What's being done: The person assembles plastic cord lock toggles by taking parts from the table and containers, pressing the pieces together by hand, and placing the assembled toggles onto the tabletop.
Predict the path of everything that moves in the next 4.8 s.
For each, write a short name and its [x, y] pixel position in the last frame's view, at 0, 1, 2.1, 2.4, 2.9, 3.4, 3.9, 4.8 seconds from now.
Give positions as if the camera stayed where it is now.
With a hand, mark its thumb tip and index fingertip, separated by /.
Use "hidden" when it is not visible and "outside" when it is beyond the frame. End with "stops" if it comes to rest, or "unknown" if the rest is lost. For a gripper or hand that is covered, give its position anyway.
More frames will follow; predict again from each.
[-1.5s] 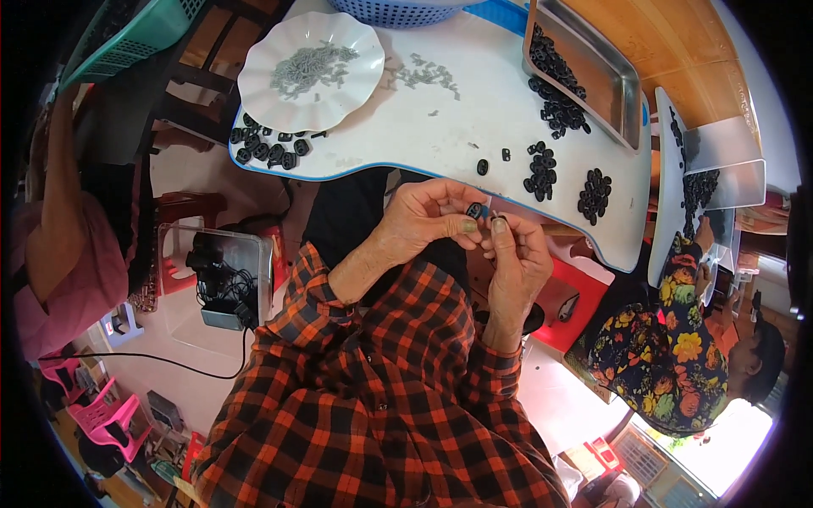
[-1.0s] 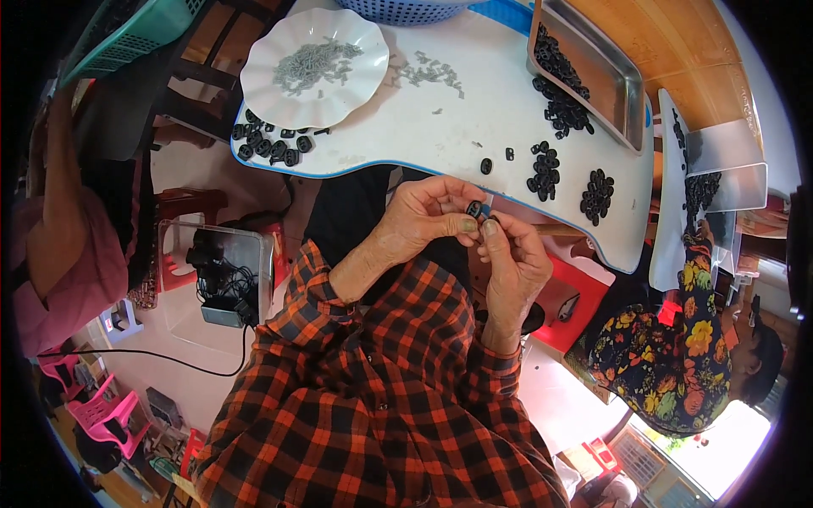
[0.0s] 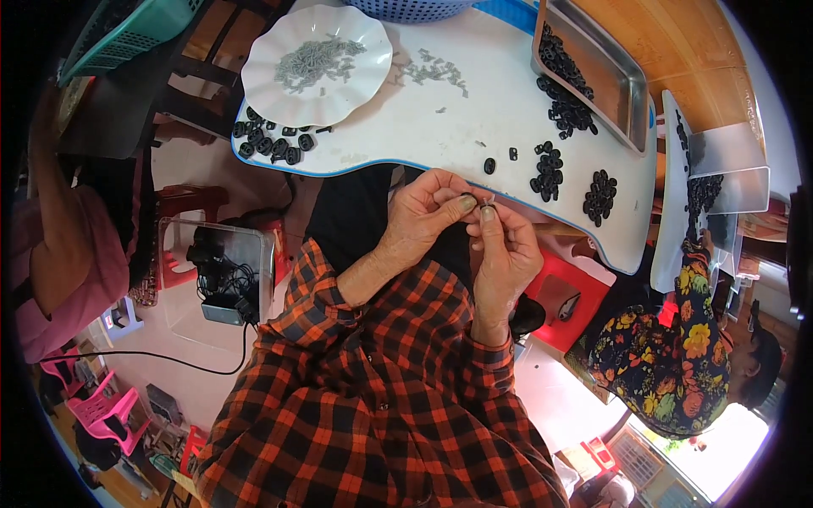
black oval cord lock housing: [467, 198] [465, 201] [468, 208] [467, 210] [465, 214] [465, 219] [463, 222] [463, 236]
left hand: [468, 200]/[469, 191] [465, 213]/[472, 193] [465, 222]/[475, 199] [464, 223]/[474, 201] [463, 227]/[473, 207] [462, 231]/[470, 214] [461, 231]/[468, 216] [463, 248]/[467, 231]
right hand: [492, 212]/[493, 207] [486, 216]/[486, 211] [481, 217]/[482, 210] [480, 218]/[480, 213] [476, 221]/[477, 214] [474, 225]/[475, 222] [473, 225]/[472, 225] [469, 238]/[471, 240]

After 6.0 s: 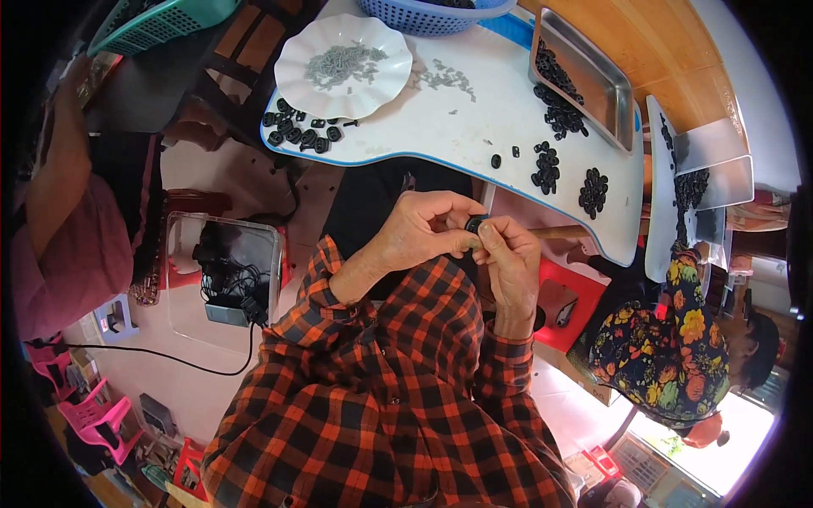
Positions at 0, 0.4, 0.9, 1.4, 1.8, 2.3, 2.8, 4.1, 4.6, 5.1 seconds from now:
black oval cord lock housing: [474, 225] [472, 228] [473, 225] [465, 221] [456, 218] [439, 144] hidden hidden hidden hidden
small black cord lock plunger: [516, 151] [516, 151] [516, 151] [516, 151] [516, 151] [516, 151] [516, 151] hidden hidden [483, 209]
left hand: [475, 241]/[480, 215] [474, 244]/[480, 219] [477, 237]/[482, 219] [468, 230]/[474, 214] [460, 229]/[465, 210] [440, 153]/[446, 134] [410, 27]/[404, 21] [517, 154]/[515, 146] [495, 200]/[498, 194] [478, 201]/[486, 202]
right hand: [486, 228]/[479, 230] [487, 229]/[479, 235] [488, 229]/[476, 233] [483, 224]/[469, 228] [471, 219]/[460, 223] [473, 221]/[464, 226] [426, 271]/[421, 266] [484, 469]/[474, 465] [498, 227]/[504, 216] [495, 216]/[488, 217]

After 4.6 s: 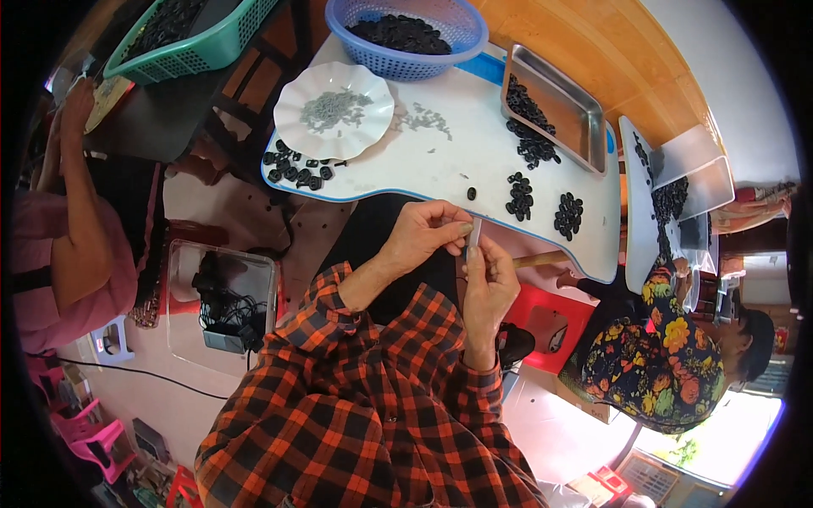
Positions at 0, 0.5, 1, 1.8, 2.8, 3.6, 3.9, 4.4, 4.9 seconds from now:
small black cord lock plunger: hidden [461, 237] [454, 236] [464, 222] [472, 206] [472, 208] [469, 214] [465, 217] [463, 216]
left hand: [469, 227]/[472, 222] [454, 229]/[462, 229] [445, 223]/[453, 226] [450, 185]/[453, 178] [460, 209]/[462, 214] [460, 215]/[466, 214] [451, 202]/[460, 209] stops
right hand: [473, 251]/[478, 241] [469, 242]/[464, 243] [463, 236]/[458, 238] [465, 224]/[465, 225] [476, 209]/[474, 207] [477, 212]/[473, 212] [475, 215]/[470, 215] [470, 219]/[466, 219] [468, 218]/[464, 219]

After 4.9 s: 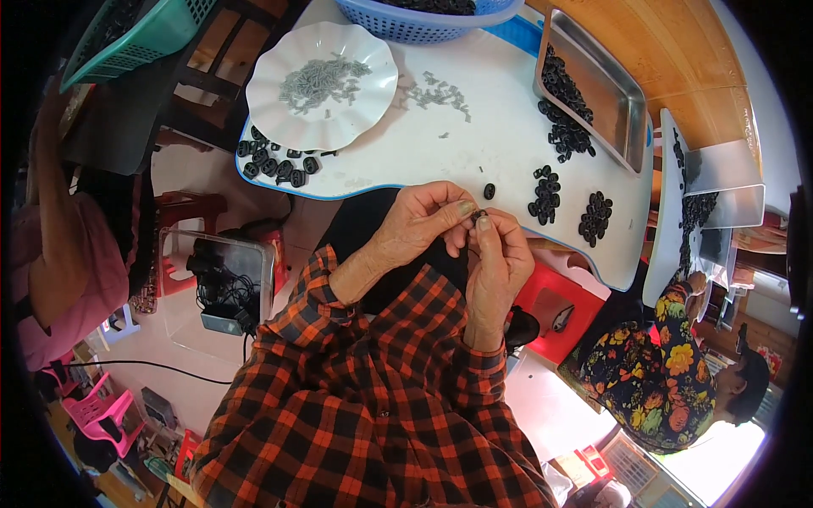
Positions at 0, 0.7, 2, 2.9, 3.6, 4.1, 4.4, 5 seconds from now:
black oval cord lock housing: [489, 190] [489, 190] [489, 190] [489, 191] [487, 194] [477, 214] [476, 219] [477, 227]
small black cord lock plunger: [479, 216] [477, 219] [472, 221] [497, 230] [507, 234] stops
left hand: [465, 202]/[474, 213] [467, 213]/[470, 221] [463, 215]/[463, 222] [476, 197]/[476, 187] [489, 203]/[489, 188] [469, 213]/[489, 201] [471, 231]/[487, 208] [472, 233]/[487, 217]
right hand: [485, 223]/[480, 224] [480, 227]/[479, 232] [474, 229]/[477, 222] [498, 236]/[504, 228] [507, 240]/[512, 233] stops

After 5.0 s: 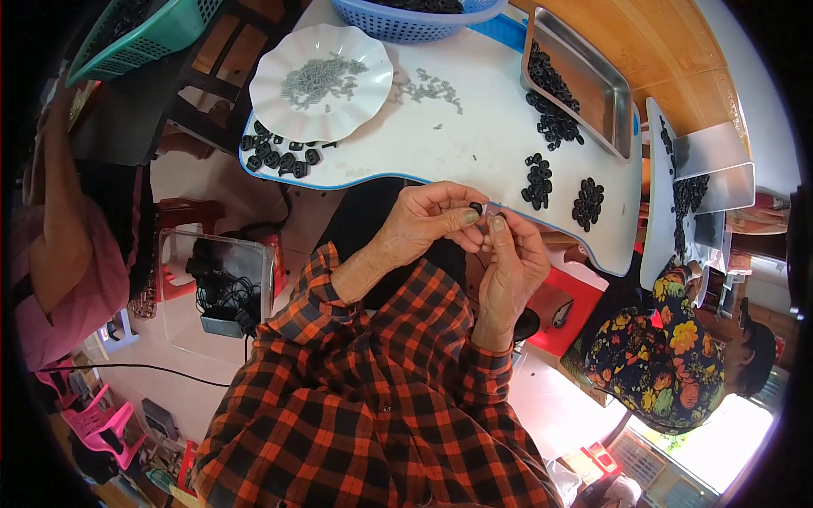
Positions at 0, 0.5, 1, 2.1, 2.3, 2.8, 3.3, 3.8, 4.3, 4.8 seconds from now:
black oval cord lock housing: [475, 210] [472, 210] [469, 211] [470, 214] [469, 214] [468, 218] [466, 219] [465, 221] [463, 230] [459, 243]
small black cord lock plunger: [498, 216] [494, 218] [487, 219] [478, 219] hidden hidden hidden hidden hidden hidden
left hand: [471, 214]/[484, 199] [466, 222]/[478, 197] [464, 222]/[478, 199] [468, 232]/[479, 203] [468, 232]/[480, 206] [467, 234]/[479, 211] [466, 234]/[477, 208] [463, 233]/[473, 214] [457, 237]/[471, 220] [455, 253]/[467, 236]
right hand: [500, 221]/[505, 212] [496, 226]/[502, 215] [490, 225]/[492, 215] [483, 224]/[486, 214] [482, 223]/[484, 215] [481, 225]/[483, 217] [478, 226]/[478, 220] [477, 227]/[474, 225] [472, 235]/[472, 234] [466, 249]/[470, 249]

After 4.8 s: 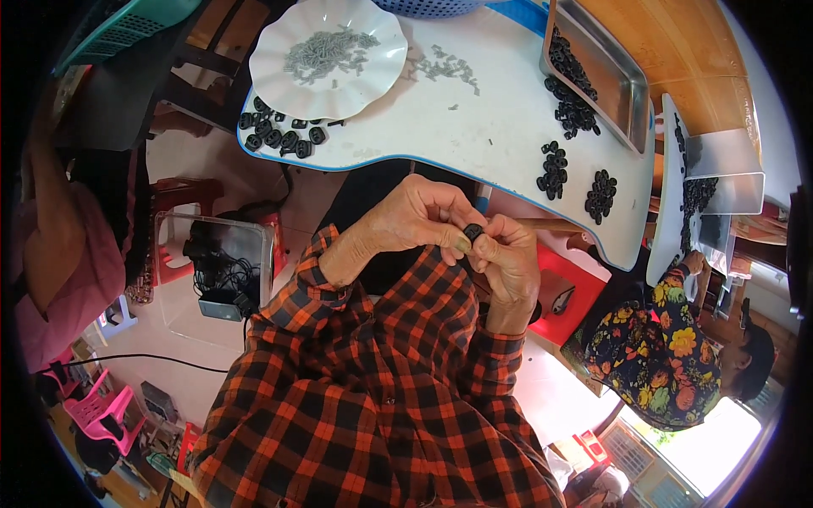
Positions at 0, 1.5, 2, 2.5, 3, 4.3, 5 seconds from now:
black oval cord lock housing: [473, 232] [472, 139] hidden hidden hidden hidden hidden
small black cord lock plunger: hidden hidden hidden hidden [563, 190] [463, 216] [464, 221]
left hand: [468, 243]/[481, 226] [477, 149]/[479, 130] [446, 14]/outside [436, 222]/[435, 221] [396, 195]/[394, 170] [455, 213]/[459, 218] [469, 121]/[459, 77]
right hand: [479, 239]/[482, 238] [487, 215]/[483, 218] [485, 208]/[481, 208] [561, 200]/[564, 196] [562, 196]/[568, 193] [467, 224]/[468, 214] [466, 228]/[465, 217]

